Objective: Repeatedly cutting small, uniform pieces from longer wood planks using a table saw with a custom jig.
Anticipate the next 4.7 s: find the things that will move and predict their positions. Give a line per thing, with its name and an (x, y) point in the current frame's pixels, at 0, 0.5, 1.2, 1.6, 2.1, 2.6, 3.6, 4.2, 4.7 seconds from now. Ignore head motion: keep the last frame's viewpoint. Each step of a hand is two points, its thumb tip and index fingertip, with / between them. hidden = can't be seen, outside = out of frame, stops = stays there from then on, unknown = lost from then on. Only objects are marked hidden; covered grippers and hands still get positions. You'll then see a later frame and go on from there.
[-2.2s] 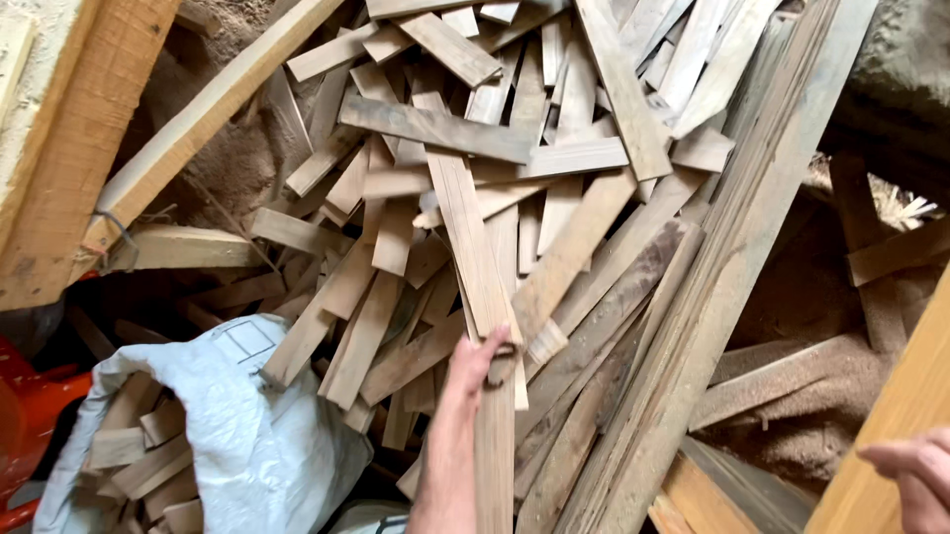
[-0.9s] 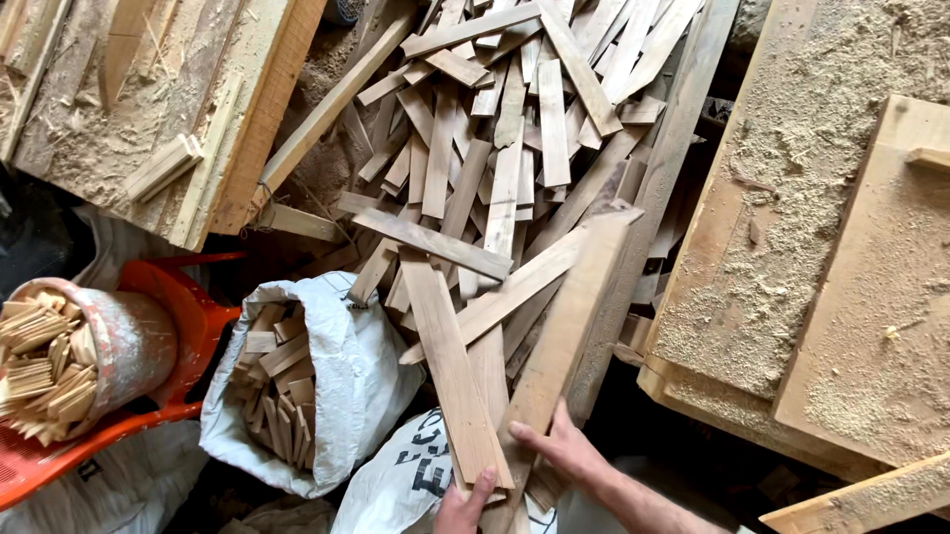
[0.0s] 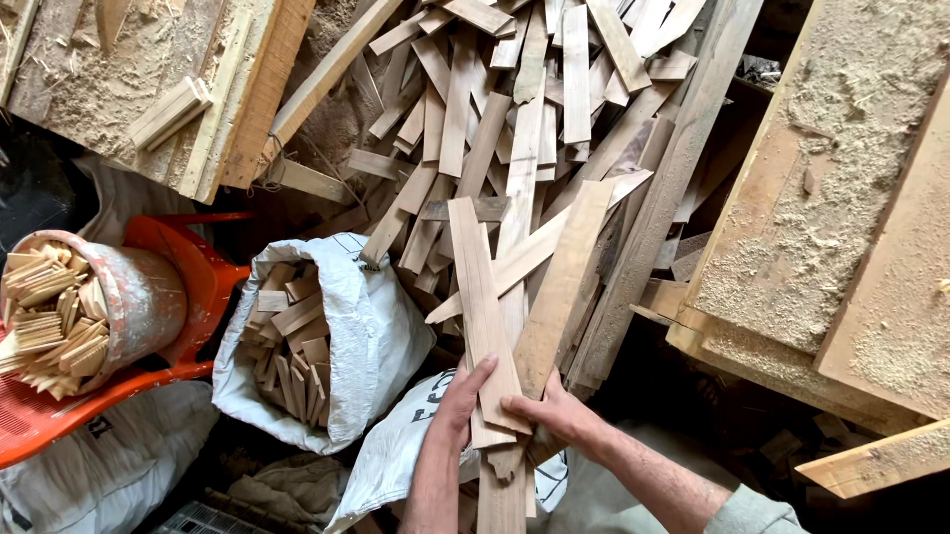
bundle of long wood planks: (512, 319) (514, 390) hidden hidden outside outside outside outside outside
left hand: (492, 357)/(490, 345) (476, 492)/(466, 443) unknown
right hand: (504, 398)/(537, 366) outside/(532, 464) unknown

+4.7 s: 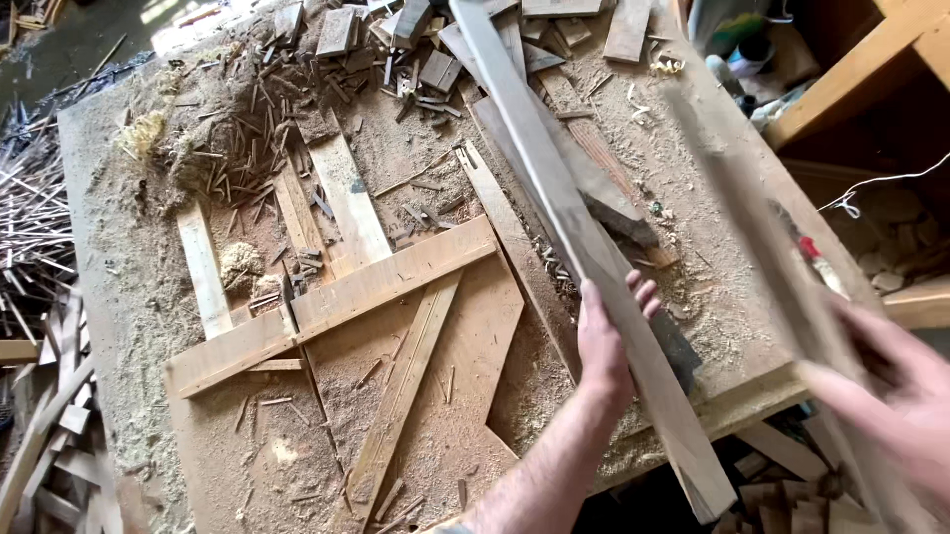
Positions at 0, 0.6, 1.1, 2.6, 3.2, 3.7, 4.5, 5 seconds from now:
bundle of long wood planks: (638, 267) (567, 268) hidden hidden hidden hidden hidden hidden
bundle of pale wood planks: hidden hidden hidden (199, 435) (201, 436) (212, 447) (198, 454) outside
left hand: (582, 286)/(596, 270) (607, 398)/(605, 367) unknown
right hand: (800, 331)/(789, 271) (617, 315)/(616, 279) outside (196, 417)/(238, 409) (196, 418)/(212, 413) (213, 436)/(233, 422) (186, 454)/(208, 443) outside

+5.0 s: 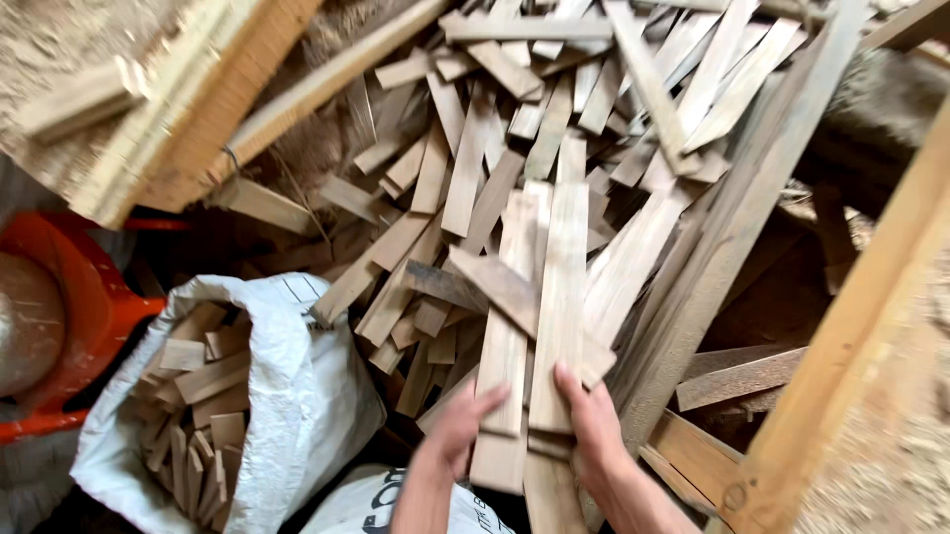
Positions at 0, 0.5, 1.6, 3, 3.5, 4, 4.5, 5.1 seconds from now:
bundle of pale wood planks: (546, 319) (586, 371) outside hidden hidden hidden hidden hidden
bundle of mixed wood planks: hidden hidden hidden (441, 261) (441, 261) (441, 261) (445, 271) (464, 271)
dark stained short plank: (450, 289) (450, 289) (450, 289) (450, 289) (450, 289) (440, 285) (462, 272) (478, 270)
left hand: (512, 384)/(520, 377) outside/(505, 507) outside outside (485, 407)/(490, 400) (383, 292)/(346, 281) (414, 295)/(385, 304) (446, 293)/(423, 313)
right hand: (561, 364)/(564, 355) outside outside outside (497, 405)/(502, 388) (476, 335)/(488, 296) (444, 296)/(470, 316) (447, 285)/(464, 289)

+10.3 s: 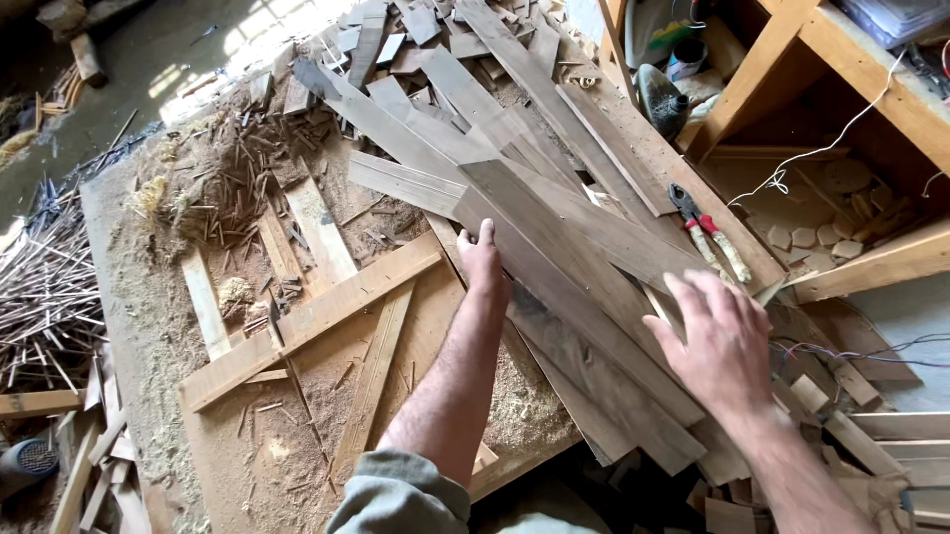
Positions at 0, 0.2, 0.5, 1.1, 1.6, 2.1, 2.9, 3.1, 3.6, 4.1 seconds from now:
bundle of mixed wood planks: (572, 267) (562, 272) (574, 299) (550, 259) (547, 284) (578, 286) stops
grey plank with a broken tip: hidden hidden hidden hidden hidden (731, 283) (462, 425) (359, 482) (248, 514) (216, 499)
left hand: (493, 220)/(469, 229) (495, 210)/(466, 222) (464, 221)/(452, 233) (481, 151)/(455, 153) (512, 233)/(473, 216) (566, 331)/(511, 296) (472, 443)/(489, 419) (368, 491)/(382, 455) outside/(233, 516) (277, 495)/(264, 472)
right hand: (645, 323)/(666, 281) (613, 320)/(619, 278) (650, 309)/(647, 278) (704, 266)/(706, 255) (644, 250)/(642, 234) (768, 360)/(787, 336) (539, 471)/(521, 407) (464, 517)/(451, 454) (391, 476)/(401, 432) (363, 415)/(374, 384)

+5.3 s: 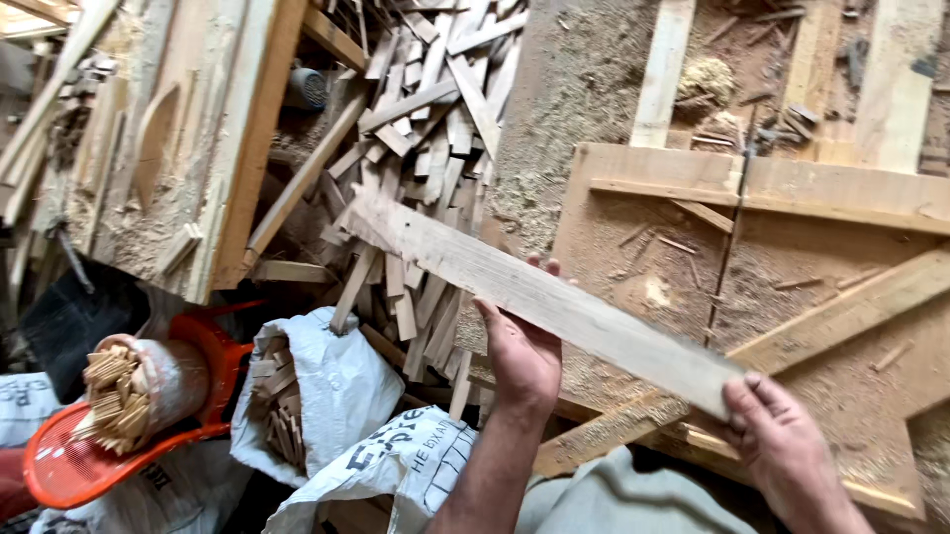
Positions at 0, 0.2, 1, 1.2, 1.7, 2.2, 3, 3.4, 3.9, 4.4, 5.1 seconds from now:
grey plank with a broken tip: (542, 304) (494, 275) (550, 316) (529, 302) (559, 279) (572, 220) (576, 220) (575, 219) (598, 159) (581, 213) (609, 220)
wooden table saw sled jig: (757, 304) (757, 304) (757, 304) (758, 299) (745, 366) (743, 361) (745, 359) (743, 363) (768, 301) (739, 364) (733, 371)
left hand: (476, 302)/(512, 273) (469, 283)/(506, 245) (563, 309)/(570, 299) (562, 295)/(573, 284) (583, 280)/(597, 272) (590, 216)/(601, 209) (633, 275)/(669, 233) (636, 265)/(672, 231) (659, 212)/(692, 178) (634, 261)/(666, 228) (680, 269)/(699, 230)
right hand: (733, 387)/(723, 389) (673, 429)/(668, 432) (789, 295)/(770, 294) (790, 233)/(806, 196) (775, 306)/(780, 270) (742, 286)/(741, 260) (735, 275)/(734, 258) (790, 284)/(801, 275) (818, 224)/(830, 211) (765, 259)/(781, 252) unknown

